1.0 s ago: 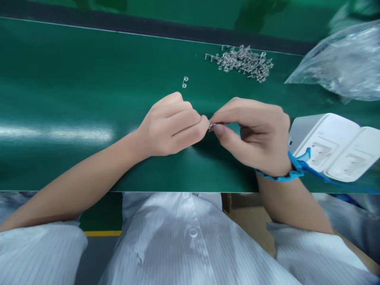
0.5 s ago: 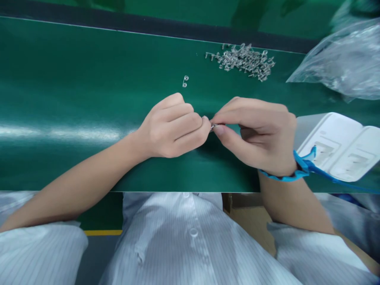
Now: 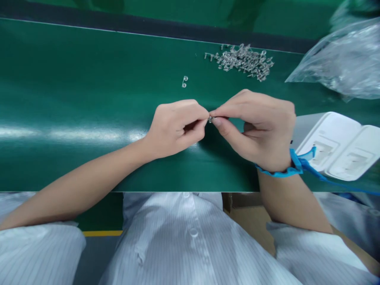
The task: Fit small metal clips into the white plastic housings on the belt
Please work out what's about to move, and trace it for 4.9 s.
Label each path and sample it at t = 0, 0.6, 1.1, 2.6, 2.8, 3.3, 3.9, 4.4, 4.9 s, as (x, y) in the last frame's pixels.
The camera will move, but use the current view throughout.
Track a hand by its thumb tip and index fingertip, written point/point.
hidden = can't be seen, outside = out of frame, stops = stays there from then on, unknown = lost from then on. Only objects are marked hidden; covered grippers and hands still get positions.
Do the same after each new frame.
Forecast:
small metal spring clip: (210, 119) (214, 118) (212, 122) (210, 116) (208, 117) (205, 116) (205, 122) (201, 122) (202, 116)
left hand: (208, 121)/(202, 131) (218, 117)/(206, 126) (207, 121)/(206, 126) (213, 112)/(202, 124) (209, 113)/(201, 124) (204, 116)/(198, 122) (204, 126)/(199, 125) (202, 125)/(196, 125) (195, 118)/(194, 121)
right hand: (217, 120)/(209, 124) (218, 122)/(210, 124) (209, 126)/(212, 128) (206, 121)/(211, 122) (205, 123)/(209, 122) (202, 126)/(206, 122) (207, 124)/(206, 124) (203, 125)/(204, 128) (204, 121)/(197, 116)

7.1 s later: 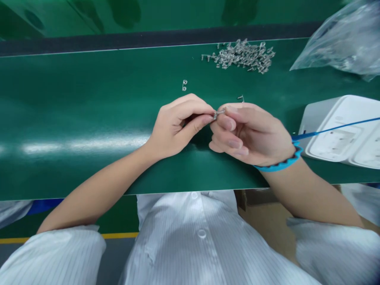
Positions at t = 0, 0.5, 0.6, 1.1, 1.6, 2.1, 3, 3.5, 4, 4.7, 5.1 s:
small metal spring clip: (217, 115) (213, 112) (212, 113) (208, 117) (206, 120) (207, 119) (211, 118) (213, 120) (213, 127) (216, 141) (218, 134)
left hand: (212, 115)/(214, 115) (210, 111)/(206, 119) (212, 111)/(208, 120) (209, 110)/(208, 117) (213, 116)/(201, 125) (209, 114)/(209, 109) (211, 113)/(208, 119) (202, 115)/(212, 124) (200, 121)/(213, 128) (209, 137)/(207, 142) (210, 136)/(215, 127)
right hand: (223, 103)/(232, 127) (209, 125)/(217, 110) (205, 126)/(212, 119) (211, 124)/(215, 124) (214, 125)/(212, 134) (212, 122)/(212, 128) (211, 127)/(213, 134) (216, 125)/(221, 135) (216, 131)/(216, 142) (216, 149)/(226, 141) (216, 144)/(225, 135)

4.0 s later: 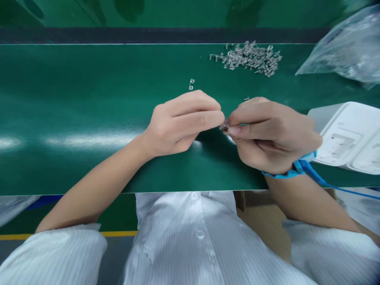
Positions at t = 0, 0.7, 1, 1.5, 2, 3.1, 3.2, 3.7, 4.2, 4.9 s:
small metal spring clip: (224, 127) (226, 141) (228, 134) (226, 127) (225, 118) (223, 119) (223, 122) (224, 117) (221, 128) (224, 99)
left hand: (212, 120)/(222, 127) (219, 137)/(215, 141) (219, 135)/(224, 127) (226, 129)/(222, 134) (220, 117)/(215, 119) (237, 112)/(212, 125) (236, 112)/(212, 128) (230, 119)/(214, 122) (229, 126)/(212, 129) (204, 98)/(200, 103)
right hand: (227, 131)/(227, 142) (228, 149)/(237, 142) (227, 144)/(237, 135) unknown

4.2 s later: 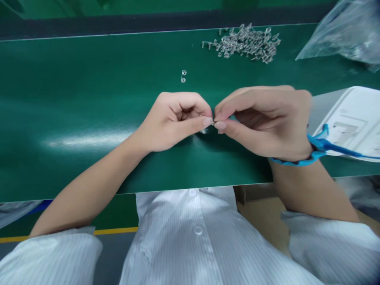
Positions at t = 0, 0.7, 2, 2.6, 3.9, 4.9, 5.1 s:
white plastic housing: (343, 120) (343, 120) (296, 132) (230, 134) (223, 134) (111, 139) (67, 125)
small metal spring clip: (214, 123) (218, 90) hidden hidden hidden hidden hidden
small metal spring clip: hidden (195, 93) (161, 73) stops
left hand: (222, 120)/(205, 124) (196, 91)/(192, 96) (258, 142)/(246, 137) (211, 116)/(211, 112) (216, 121)/(211, 115) (89, 147)/(83, 155) (52, 136)/(42, 149)
right hand: (214, 128)/(218, 127) (215, 98)/(217, 99) (359, 132)/(338, 131) (232, 118)/(226, 122) (234, 127)/(222, 129) (249, 90)/(240, 94) (338, 99)/(323, 103)

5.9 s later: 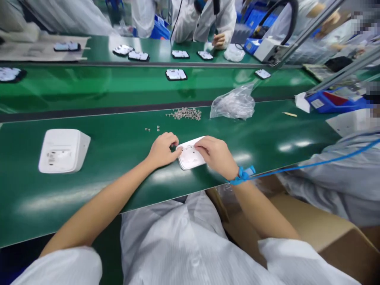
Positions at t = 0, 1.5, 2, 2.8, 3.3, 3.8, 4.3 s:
white plastic housing: (192, 154) (189, 156) (188, 155) (190, 155) (190, 155) (192, 153) (177, 162)
left hand: (181, 147)/(176, 148) (185, 150)/(177, 153) (186, 150)/(178, 152) (184, 148)/(177, 151) (184, 150)/(177, 151) (183, 147)/(174, 149) (164, 155)/(160, 160)
right hand: (198, 146)/(194, 148) (191, 146)/(186, 148) (190, 149)/(187, 153) (189, 146)/(190, 153) (193, 146)/(189, 144) (197, 139)/(195, 138) (229, 105)/(227, 104)

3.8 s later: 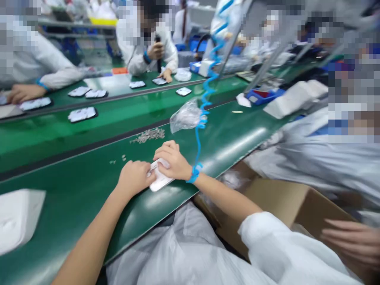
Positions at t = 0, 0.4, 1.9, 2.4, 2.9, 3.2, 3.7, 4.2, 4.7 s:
white plastic housing: (160, 175) (151, 187) (54, 211) outside outside stops
left hand: (152, 171)/(145, 176) (133, 186)/(133, 192) (31, 238)/(42, 244) (5, 237)/(18, 239) (115, 168)/(119, 168) (108, 164)/(116, 160) (112, 161)/(115, 161) stops
right hand: (160, 161)/(156, 161) (182, 121)/(180, 122) unknown

